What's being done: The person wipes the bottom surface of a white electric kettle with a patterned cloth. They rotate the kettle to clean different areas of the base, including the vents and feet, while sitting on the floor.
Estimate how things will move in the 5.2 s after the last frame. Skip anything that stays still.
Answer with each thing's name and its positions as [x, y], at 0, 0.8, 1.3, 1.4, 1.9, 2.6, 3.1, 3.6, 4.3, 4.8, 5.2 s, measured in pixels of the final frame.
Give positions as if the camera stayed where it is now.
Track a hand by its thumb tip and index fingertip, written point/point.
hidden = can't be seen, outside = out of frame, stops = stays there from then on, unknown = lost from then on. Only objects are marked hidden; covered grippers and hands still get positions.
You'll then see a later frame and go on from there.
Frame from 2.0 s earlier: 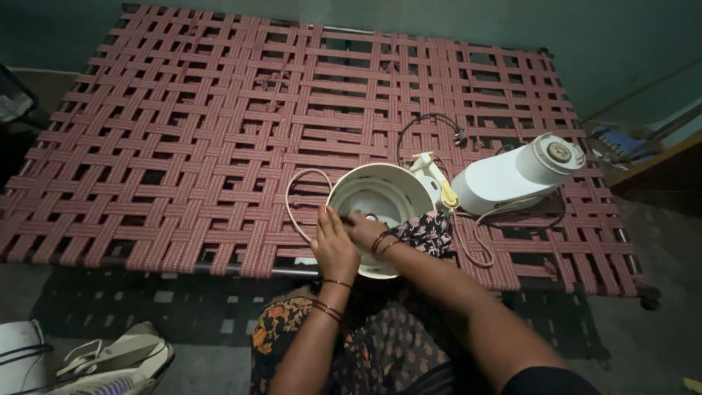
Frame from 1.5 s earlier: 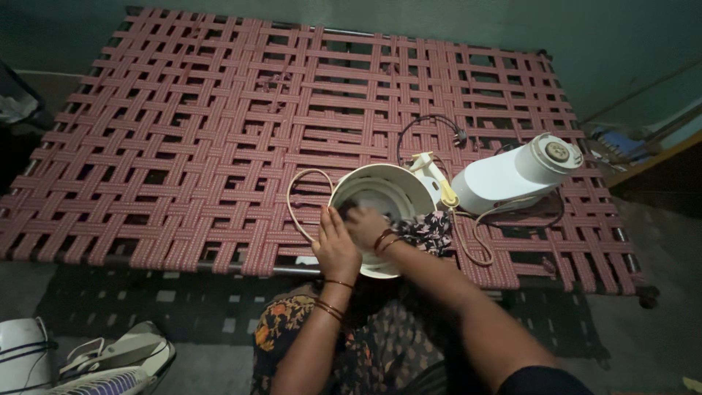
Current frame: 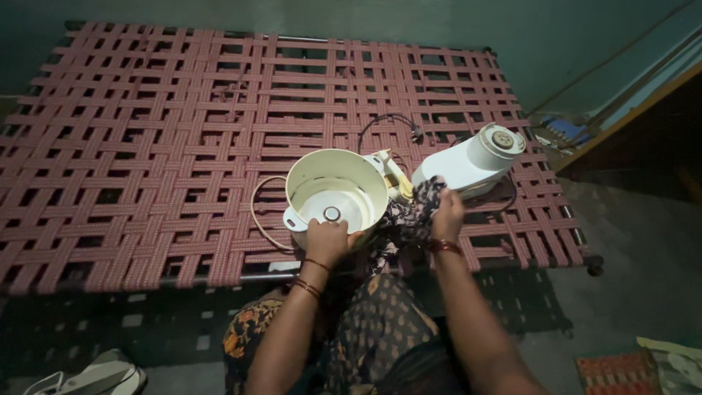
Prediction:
cream floral electric kettle: [337, 200] [296, 195] [299, 197] [299, 198] [297, 200] [290, 198] [299, 187] [297, 225] [299, 217] [307, 209] [303, 201]
dark floral patterned cloth: [409, 217] [375, 216] [385, 204] [383, 209] [383, 226] [366, 199] [355, 201] [367, 202] [370, 212] [354, 206] [365, 233]
left hand: [358, 235]/[341, 234] [304, 176]/[299, 187] [292, 172]/[289, 185] [295, 171]/[292, 184] [302, 173]/[297, 185] [300, 175]/[291, 163] [301, 185]/[289, 178] [299, 173]/[292, 175] [294, 165]/[294, 163] [275, 192]/[271, 193] [285, 214]/[246, 201]
right hand: [447, 189]/[440, 190] [310, 221]/[314, 199] [322, 153]/[320, 160] [327, 154]/[325, 160] [351, 201]/[350, 202] [307, 160]/[306, 153] [338, 151]/[336, 141] [310, 174]/[303, 164] [303, 217]/[296, 196] [362, 197]/[353, 189] [348, 227]/[344, 232]

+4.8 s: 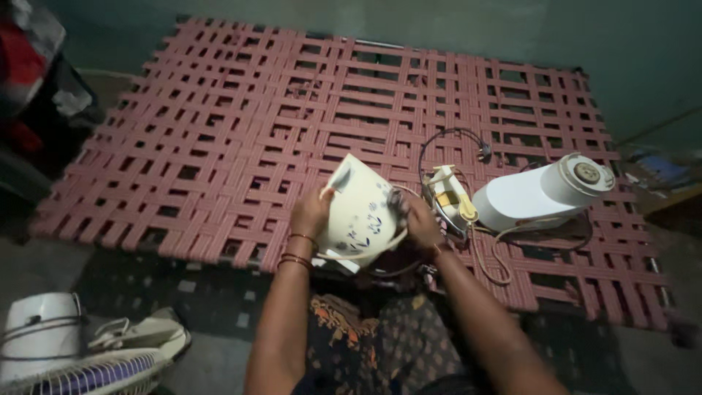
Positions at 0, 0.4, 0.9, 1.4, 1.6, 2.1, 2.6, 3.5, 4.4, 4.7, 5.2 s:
cream floral electric kettle: [358, 213] [356, 205] [359, 198] [357, 198] [355, 206] [354, 213] [345, 218] [362, 214] [357, 217] stops
dark floral patterned cloth: [404, 217] [410, 246] [406, 246] [414, 228] [433, 229] [428, 244] [424, 239] [426, 224] [432, 242] [433, 246] [431, 248]
left hand: [330, 192]/[326, 192] [337, 214]/[303, 196] [334, 192]/[326, 185] [312, 207]/[320, 210] [306, 213]/[311, 211] [371, 195]/[357, 167] [351, 197]/[346, 175] [388, 202]/[383, 178] [358, 188]/[367, 181] [353, 186]/[363, 183] [355, 187]/[362, 184]
right hand: [413, 209]/[405, 200] [394, 237]/[389, 241] [404, 195]/[402, 195] [400, 181]/[406, 180] [384, 190]/[391, 189] [364, 224]/[369, 220] [367, 217]/[360, 191] [438, 206]/[447, 193] [376, 210]/[375, 188] [379, 228]/[376, 214] [367, 218]/[367, 212]

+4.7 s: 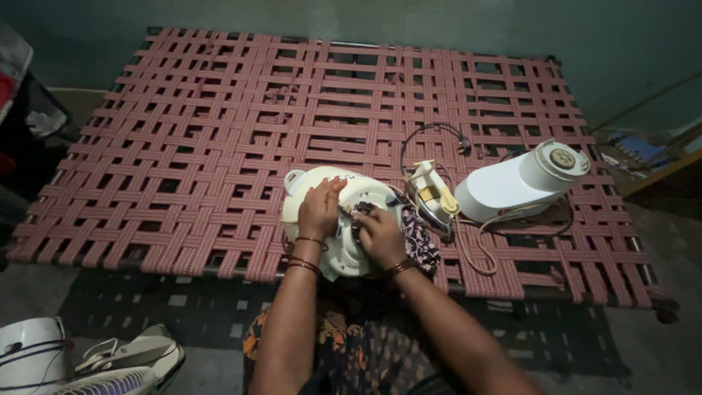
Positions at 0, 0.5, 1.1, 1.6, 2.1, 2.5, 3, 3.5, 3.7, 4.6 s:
dark floral patterned cloth: [418, 241] [415, 244] [416, 242] [387, 237] [413, 241] [413, 244] [415, 240] [413, 240] stops
left hand: [334, 187]/[345, 183] [336, 188]/[343, 184] [343, 187]/[348, 184] [341, 185]/[346, 183] [337, 186]/[343, 183] [337, 184]/[343, 181] [335, 183]/[341, 181] [333, 184]/[339, 180] [332, 184]/[338, 181] [319, 183]/[322, 179]
right hand: [363, 227]/[360, 214] [350, 218]/[349, 212] [363, 216]/[367, 206] [359, 209]/[357, 208] [361, 216]/[361, 204] [357, 238]/[347, 220] [367, 231]/[366, 221] [353, 234]/[344, 217] [368, 234]/[362, 219] [361, 269]/[350, 256]

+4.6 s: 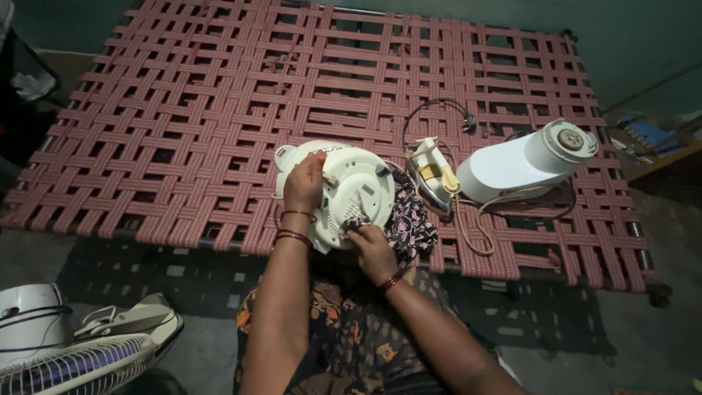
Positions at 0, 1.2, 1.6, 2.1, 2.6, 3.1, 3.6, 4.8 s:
left hand: [320, 157]/[324, 154] [352, 194]/[321, 156] [353, 188]/[312, 151] [349, 185]/[310, 153] [351, 186]/[311, 148] [347, 197]/[304, 144] [348, 196]/[304, 143] [338, 193]/[302, 145]
right hand: [360, 246]/[349, 233] [368, 223]/[369, 211] [367, 224]/[361, 203] [375, 222]/[367, 203] [372, 223]/[365, 201] [375, 208]/[379, 210] [350, 201]/[353, 189] [365, 202]/[363, 196]

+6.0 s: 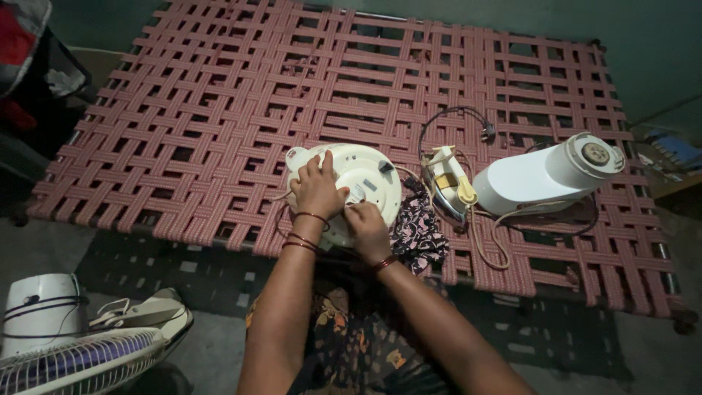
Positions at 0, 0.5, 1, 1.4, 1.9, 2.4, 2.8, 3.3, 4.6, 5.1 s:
right hand: [350, 222]/[345, 208] [357, 224]/[358, 216] [359, 229]/[356, 216] [355, 220]/[352, 211] [360, 217]/[359, 210] [356, 207]/[362, 206] [359, 207]/[366, 207] [364, 215]/[372, 216] [360, 213]/[365, 210] [347, 208]/[350, 205]

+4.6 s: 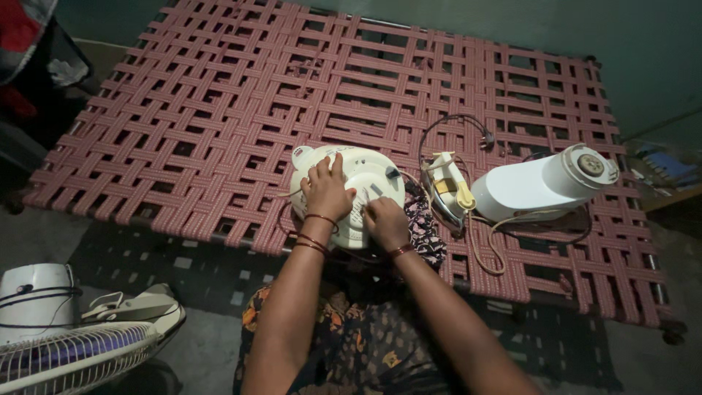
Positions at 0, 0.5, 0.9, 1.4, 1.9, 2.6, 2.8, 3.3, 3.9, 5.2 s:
dark floral patterned cloth: [422, 229] [422, 229] [422, 229] [422, 229] [422, 229] [422, 229] [422, 229] [424, 230] [425, 226] [416, 242]
left hand: [353, 192]/[336, 154] [354, 192]/[337, 154] [354, 192]/[335, 155] [354, 193]/[337, 155] [354, 192]/[336, 155] [351, 201]/[335, 167] [347, 198]/[337, 170] [347, 191]/[336, 168] [344, 192]/[333, 171] [333, 209]/[333, 169]
right hand: [365, 212]/[370, 210] [352, 207]/[356, 204] [362, 219]/[364, 214] [368, 222]/[369, 217] [359, 217]/[361, 212] [349, 250]/[350, 243] [362, 248]/[365, 241] [375, 224]/[390, 202] [376, 212]/[376, 189] [337, 232]/[331, 211]

